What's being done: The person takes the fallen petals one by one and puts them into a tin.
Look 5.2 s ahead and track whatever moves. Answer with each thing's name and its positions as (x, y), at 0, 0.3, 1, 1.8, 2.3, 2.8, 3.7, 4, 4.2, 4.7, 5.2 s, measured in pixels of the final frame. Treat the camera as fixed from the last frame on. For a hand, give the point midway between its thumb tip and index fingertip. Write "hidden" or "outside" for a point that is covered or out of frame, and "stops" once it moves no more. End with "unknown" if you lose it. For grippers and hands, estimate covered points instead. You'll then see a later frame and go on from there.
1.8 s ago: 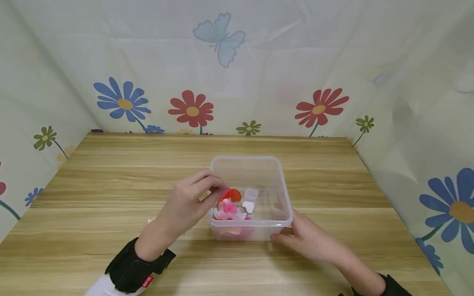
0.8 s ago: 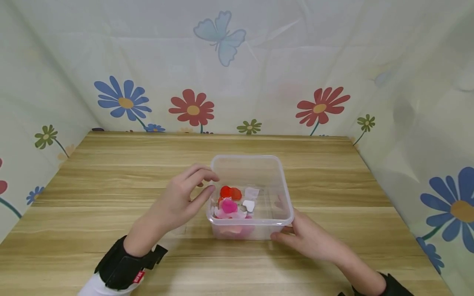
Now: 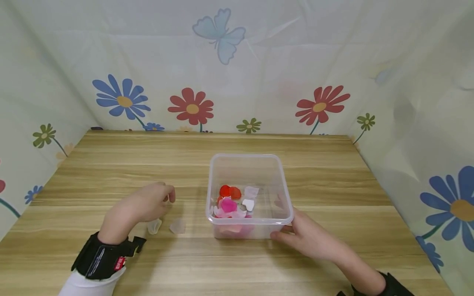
white petal: (153, 227) (153, 227) (157, 222) (175, 205) (186, 192) (194, 182) (223, 202) (222, 207) stops
left hand: (176, 202) (167, 212) (165, 211) (184, 195) (194, 187) (200, 179) (226, 189) (222, 184) (213, 178) (193, 184) (178, 202)

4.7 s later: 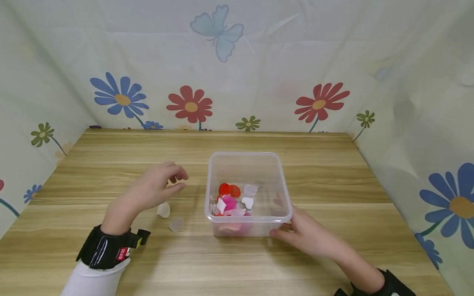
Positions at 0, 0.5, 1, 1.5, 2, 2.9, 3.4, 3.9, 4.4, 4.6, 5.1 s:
cream petal: (164, 210) (164, 210) (165, 210) (166, 207) (176, 195) (198, 174) (218, 192) (219, 208) stops
left hand: (192, 183) (177, 201) (174, 206) (173, 203) (184, 191) (202, 171) (223, 187) (225, 189) (211, 183) (204, 181) (188, 209)

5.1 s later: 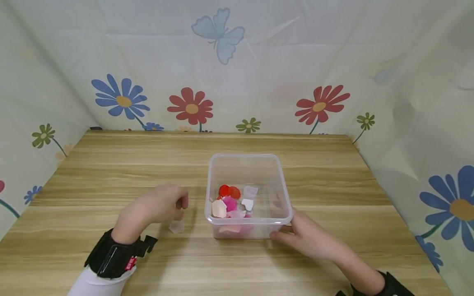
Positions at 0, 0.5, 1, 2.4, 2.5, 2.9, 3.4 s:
translucent pale pink petal: (176, 226) (176, 226) (176, 225) (196, 172) (200, 172) (216, 176) (224, 192)
left hand: (189, 210) (185, 220) (183, 218) (201, 172) (204, 172) (219, 176) (229, 184)

